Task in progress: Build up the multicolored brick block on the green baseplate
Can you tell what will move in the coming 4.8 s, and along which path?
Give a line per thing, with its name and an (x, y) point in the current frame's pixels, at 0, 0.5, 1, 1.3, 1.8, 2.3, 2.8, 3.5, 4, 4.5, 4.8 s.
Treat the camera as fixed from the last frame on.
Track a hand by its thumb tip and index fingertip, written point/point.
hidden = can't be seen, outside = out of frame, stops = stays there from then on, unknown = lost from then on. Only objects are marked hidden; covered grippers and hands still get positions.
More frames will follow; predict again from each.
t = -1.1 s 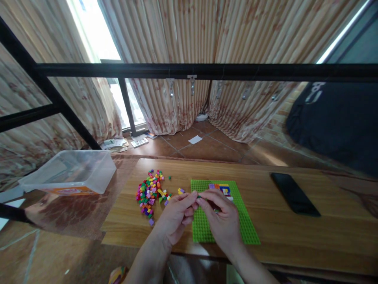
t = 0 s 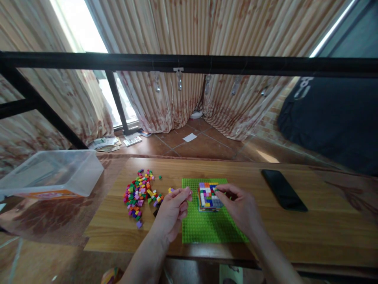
small red brick: hidden hidden hidden hidden hidden (199, 193) (211, 190) (216, 190) stops
left hand: (193, 190)/(190, 197) (192, 190)/(188, 196) (191, 190)/(187, 196) (190, 190)/(187, 196) (194, 192)/(193, 193) (199, 191)/(199, 189) (204, 193)/(205, 192) (202, 195)/(201, 194) (202, 195)/(201, 195) stops
right hand: (217, 192)/(214, 190) (216, 191)/(214, 192) (216, 190)/(215, 190) (214, 188)/(217, 187) (214, 187)/(217, 188) (204, 197)/(200, 193) (215, 192)/(211, 193) (216, 190)/(215, 190) (217, 190)/(215, 190) (217, 190)/(217, 189) (216, 188)/(218, 190)

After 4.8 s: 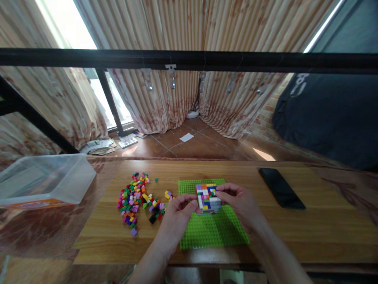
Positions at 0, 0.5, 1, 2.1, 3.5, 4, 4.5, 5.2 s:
small yellow brick: hidden hidden (187, 205) (221, 190) (218, 192) hidden hidden hidden
left hand: (202, 201)/(201, 200) (197, 196)/(196, 196) (171, 183)/(190, 183) (191, 191)/(195, 191) (195, 197)/(196, 195) (195, 197)/(194, 195) (162, 200)/(164, 192) (172, 200)/(170, 198)
right hand: (215, 191)/(216, 192) (217, 189)/(220, 189) (198, 206)/(192, 204) (224, 192)/(218, 193) (219, 192)/(216, 191) (216, 192)/(217, 192) (224, 187)/(224, 187) (223, 189)/(222, 189)

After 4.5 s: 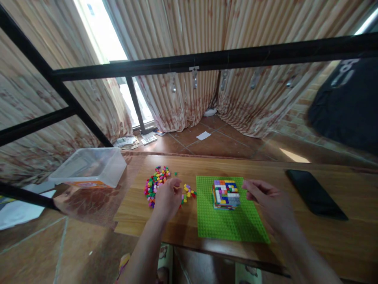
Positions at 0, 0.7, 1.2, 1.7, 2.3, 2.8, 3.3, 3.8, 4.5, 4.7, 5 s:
small purple brick: hidden hidden hidden hidden hidden (204, 182) (203, 187) (210, 182) (219, 191) (229, 184) (253, 176)
handful of small colored bricks: hidden hidden hidden hidden (190, 180) (199, 189) (196, 194) (200, 202) (197, 196) (196, 195) (194, 193)
small yellow brick: hidden hidden hidden hidden hidden hidden hidden hidden (208, 194) (202, 187) (200, 185)
left hand: (182, 190)/(184, 184) (191, 192)/(188, 190) (195, 199)/(197, 196) (189, 196)/(193, 197) (193, 183)/(191, 181) (198, 185)/(198, 183) (198, 185)/(198, 187) (210, 185)/(210, 192) (211, 188)/(206, 199) (204, 183)/(200, 195) (201, 184)/(202, 189)
right hand: (244, 183)/(244, 184) (242, 185)/(242, 185) (238, 185)/(239, 186) (238, 185)/(238, 188) (235, 186)/(232, 187) (207, 188)/(201, 179) (204, 189)/(201, 187) (212, 186)/(208, 182) (218, 188)/(213, 190) (233, 180)/(226, 184) (257, 173)/(252, 169)

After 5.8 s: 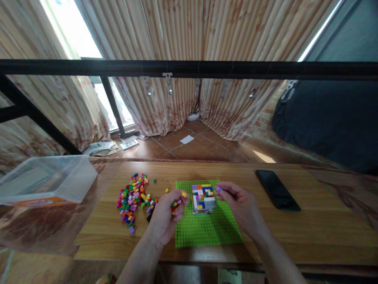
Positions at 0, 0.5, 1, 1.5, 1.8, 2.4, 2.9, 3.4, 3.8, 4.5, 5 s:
small purple brick: (219, 189) (210, 194) (209, 194) (208, 195) (208, 195) (208, 196) hidden hidden hidden hidden hidden
small yellow brick: (184, 194) (185, 195) (185, 195) (184, 195) (183, 195) (184, 196) (188, 198) (193, 198) (194, 199) (184, 196) (182, 193)
left hand: (183, 193)/(187, 199) (184, 193)/(187, 200) (184, 194)/(187, 199) (183, 194)/(187, 199) (183, 194)/(186, 200) (183, 194)/(186, 201) (187, 196)/(188, 201) (193, 199)/(193, 202) (186, 191)/(192, 202) (171, 186)/(188, 188) (169, 186)/(185, 186)
right hand: (217, 189)/(215, 187) (212, 194)/(209, 196) (211, 195)/(208, 196) (210, 194)/(208, 195) (210, 195)/(208, 196) (207, 195)/(211, 195) (211, 191)/(214, 192) (195, 205)/(193, 198) (197, 202)/(194, 201) (190, 197)/(185, 194) (184, 201)/(179, 204)

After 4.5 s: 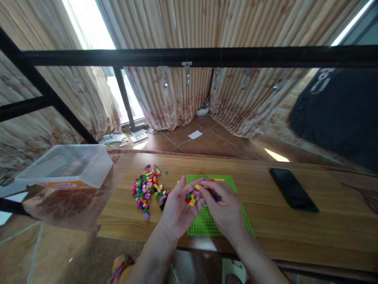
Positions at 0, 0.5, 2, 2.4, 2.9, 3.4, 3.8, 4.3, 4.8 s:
left hand: (185, 177)/(202, 180) (183, 177)/(199, 177) (199, 187)/(201, 186) stops
right hand: (204, 189)/(199, 185) (197, 192)/(192, 195) (229, 190)/(224, 192) (231, 191)/(222, 191) (230, 189)/(224, 189) (231, 190)/(225, 177) (232, 186)/(232, 176) (227, 186)/(228, 179) (226, 186)/(226, 181)

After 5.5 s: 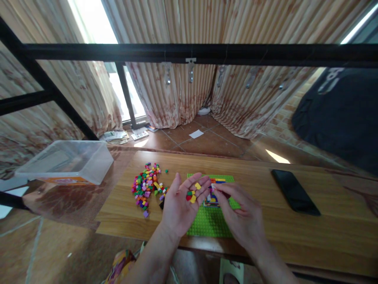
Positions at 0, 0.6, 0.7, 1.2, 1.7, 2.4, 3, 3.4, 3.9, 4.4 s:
small yellow brick: (198, 186) (205, 187) (215, 183) (214, 192) (212, 192) (212, 191) (211, 190) hidden hidden hidden
left hand: (180, 173)/(200, 175) (183, 176)/(203, 179) (182, 177)/(196, 179) (202, 190)/(202, 189) (208, 193)/(205, 192) (208, 194)/(206, 193) (208, 193)/(206, 193) (181, 175)/(194, 178) (176, 172)/(199, 173) (179, 175)/(200, 176)
right hand: (218, 194)/(212, 190) (209, 189)/(204, 186) (218, 186)/(212, 183) (216, 192)/(213, 193) (215, 191)/(213, 193) (215, 190)/(212, 193) (214, 191)/(211, 194) (228, 185)/(224, 183) (201, 201)/(198, 195) (193, 204)/(188, 204)

